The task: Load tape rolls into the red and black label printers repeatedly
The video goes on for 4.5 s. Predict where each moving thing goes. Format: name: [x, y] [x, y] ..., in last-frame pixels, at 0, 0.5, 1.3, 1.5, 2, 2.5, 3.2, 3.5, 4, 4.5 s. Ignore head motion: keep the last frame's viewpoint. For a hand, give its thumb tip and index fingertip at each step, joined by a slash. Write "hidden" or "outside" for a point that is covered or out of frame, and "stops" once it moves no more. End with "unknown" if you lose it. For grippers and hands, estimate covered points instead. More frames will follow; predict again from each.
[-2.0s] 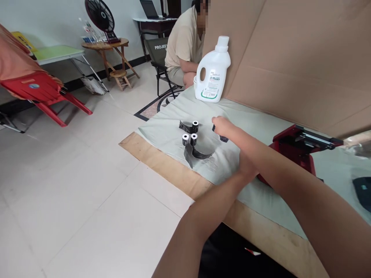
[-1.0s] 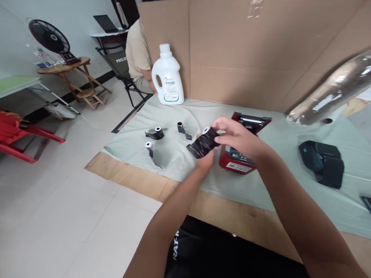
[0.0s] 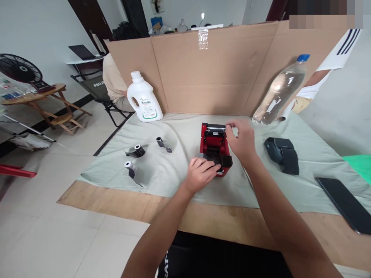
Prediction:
left hand: [216, 168]/[220, 166] [216, 173]/[221, 172] [214, 165]/[223, 160] [214, 172]/[223, 167] [219, 180]/[225, 178] [204, 152]/[203, 144] [204, 147]/[202, 139] [204, 151]/[201, 139] [173, 138]/[172, 134] [158, 144]/[162, 138]
right hand: [223, 128]/[219, 128] [229, 146]/[221, 142] [227, 147]/[223, 144] [228, 148]/[223, 145] [229, 148]/[233, 140] [227, 149]/[226, 143] [227, 151]/[227, 143] [226, 152]/[227, 142] [230, 152]/[227, 144] [230, 151]/[227, 144]

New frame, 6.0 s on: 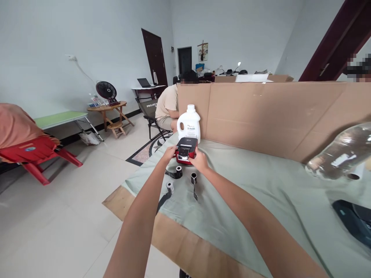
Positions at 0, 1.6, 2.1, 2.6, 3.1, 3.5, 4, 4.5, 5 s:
small black label printer: [355, 225] [355, 225] [345, 212] [317, 204] [255, 198] [254, 205] [254, 207] [253, 199] [253, 198]
left hand: [179, 148]/[181, 147] [182, 144]/[182, 147] [175, 162]/[177, 157] [254, 201]/[259, 197] [245, 204]/[251, 188] [242, 202]/[250, 192] [240, 202]/[249, 193] [247, 197]/[251, 191] [245, 201]/[251, 191]
right hand: [188, 158]/[193, 147] [190, 153]/[196, 149] [316, 201]/[343, 191] [313, 212]/[352, 207] [251, 207]/[279, 196] [260, 206]/[275, 196] [285, 205]/[272, 197] [275, 192]/[264, 186] [264, 200]/[260, 196]

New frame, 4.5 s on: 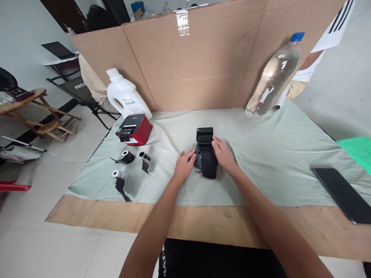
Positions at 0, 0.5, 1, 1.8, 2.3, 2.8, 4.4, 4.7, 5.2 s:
black tape roll with white core: [118, 175] [118, 175] [118, 175] [118, 175] [118, 175] [118, 175] [195, 143] [206, 145] [206, 147]
black tape roll with long wide tail: [205, 148] [206, 147] [207, 146] [208, 144] [154, 141] [127, 161] [134, 161] stops
right hand: [214, 141]/[208, 139] [210, 151]/[208, 149] [212, 144]/[209, 144] [210, 143]/[208, 140] [147, 133]/[150, 135] [120, 157]/[125, 157] [198, 141]/[202, 137] [209, 145]/[208, 142] [211, 146]/[207, 144]

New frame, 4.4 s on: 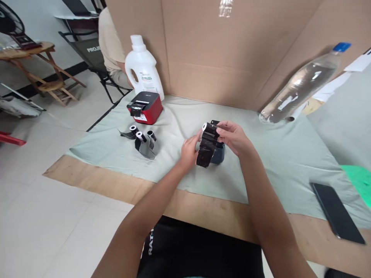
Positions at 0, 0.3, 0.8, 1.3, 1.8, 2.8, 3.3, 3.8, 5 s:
small black label printer: hidden [220, 140] [221, 137] [219, 138] [222, 146] [220, 149] [216, 148] [220, 146] [219, 143]
black tape roll with white core: [209, 133] [216, 139] [214, 141] [213, 141] hidden hidden hidden hidden hidden
right hand: [215, 131]/[217, 128] [220, 139]/[219, 136] [220, 141]/[216, 138] [221, 139]/[220, 134] [222, 142]/[218, 136] [217, 133]/[222, 123] [217, 142]/[214, 136] [223, 144]/[217, 133] [222, 147]/[216, 135]

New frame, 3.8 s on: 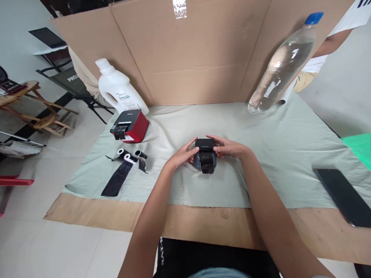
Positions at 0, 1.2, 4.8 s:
small black label printer: [205, 154] [204, 153] [272, 134]
left hand: [200, 147]/[197, 139] [200, 148]/[196, 139] [121, 126]/[122, 123]

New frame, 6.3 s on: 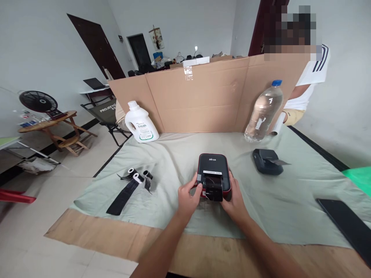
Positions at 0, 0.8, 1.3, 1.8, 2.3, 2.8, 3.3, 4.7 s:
left hand: [199, 183]/[198, 172] [199, 184]/[197, 174] [199, 186]/[197, 175] [198, 186]/[201, 183] [197, 186]/[202, 185] [196, 186]/[202, 184] [199, 185]/[204, 185] [196, 184]/[200, 185]

